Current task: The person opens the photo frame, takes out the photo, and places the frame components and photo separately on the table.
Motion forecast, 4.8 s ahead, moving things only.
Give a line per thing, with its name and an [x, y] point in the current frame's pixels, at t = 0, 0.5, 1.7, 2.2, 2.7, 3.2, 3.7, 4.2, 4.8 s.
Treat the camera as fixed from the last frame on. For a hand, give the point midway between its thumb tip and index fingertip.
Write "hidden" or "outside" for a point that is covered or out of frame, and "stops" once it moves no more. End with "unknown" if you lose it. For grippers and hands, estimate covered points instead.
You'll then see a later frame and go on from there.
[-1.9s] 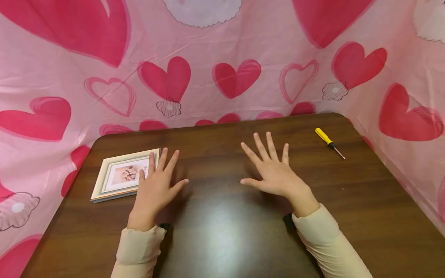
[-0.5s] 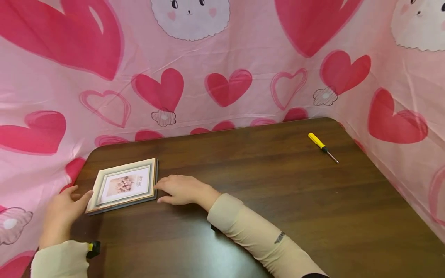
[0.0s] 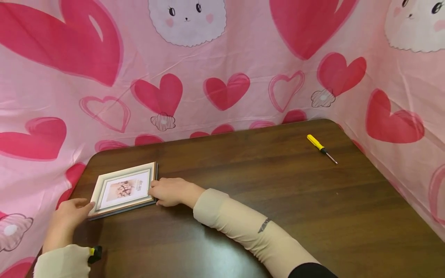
cream photo frame: [124, 190] [125, 190] [135, 188] [146, 187] [155, 185] [168, 182] [180, 179] [191, 178] [197, 176]
right hand: [153, 204] [152, 201] [164, 197] [172, 198] [181, 197] [192, 198] [202, 198] [211, 200] [220, 186]

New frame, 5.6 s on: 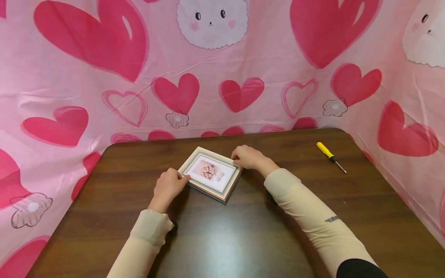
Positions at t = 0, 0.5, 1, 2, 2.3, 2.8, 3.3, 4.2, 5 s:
cream photo frame: [211, 174] [213, 172] [217, 171] [230, 170] [235, 171] [241, 175] [247, 175] [249, 176] [246, 179]
left hand: [184, 184] [186, 182] [189, 175] [203, 168] [208, 166] [216, 169] [223, 166] [227, 175] [225, 183]
right hand: [232, 163] [235, 163] [240, 165] [257, 171] [261, 175] [268, 182] [272, 188] [273, 190] [271, 180]

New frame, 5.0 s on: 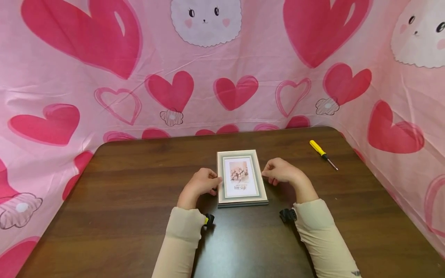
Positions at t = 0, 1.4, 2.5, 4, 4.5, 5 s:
left hand: [219, 181] [219, 196] [218, 191] [218, 183] [222, 181] [225, 175]
right hand: [265, 177] [257, 159] [257, 159] stops

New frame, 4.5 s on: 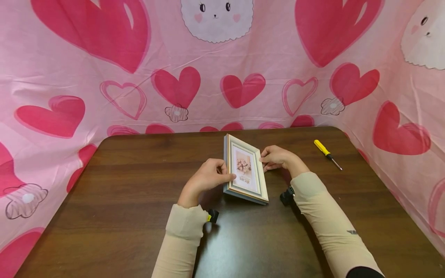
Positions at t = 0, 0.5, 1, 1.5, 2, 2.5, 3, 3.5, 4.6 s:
cream photo frame: [245, 168] [246, 167] [246, 166] [247, 166] [245, 166] [245, 165] [246, 166] [247, 165] [253, 164]
left hand: [229, 178] [233, 173] [234, 170] [235, 169] [237, 168] [239, 167] [240, 167] [243, 166] [248, 163]
right hand: [260, 160] [260, 160] [262, 162] [260, 160] [256, 161] [249, 143] [239, 135] [237, 137] [250, 134]

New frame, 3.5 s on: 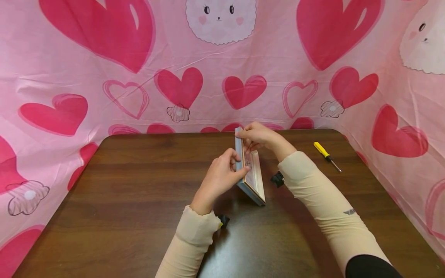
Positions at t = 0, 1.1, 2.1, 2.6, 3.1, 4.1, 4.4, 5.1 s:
cream photo frame: [248, 165] [254, 164] [260, 162] [261, 162] [261, 160] [264, 159] stops
left hand: [244, 166] [249, 163] [248, 163] [250, 179] [251, 187] stops
right hand: [239, 137] [251, 135] [263, 133] [266, 132] [269, 131] [275, 134] [277, 136] [276, 140]

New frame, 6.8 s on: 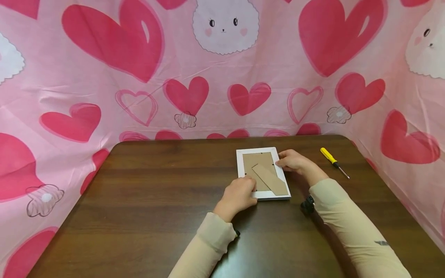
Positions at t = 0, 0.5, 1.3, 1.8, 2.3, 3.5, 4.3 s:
yellow-handled screwdriver: [334, 162] [334, 162] [334, 162] [334, 162] [334, 162] [328, 157] [323, 154]
left hand: [253, 199] [252, 199] [254, 195] [242, 177] [240, 179] [241, 188] [242, 191]
right hand: [276, 162] [276, 162] [278, 159] [297, 147] [329, 141] [328, 151] [322, 140]

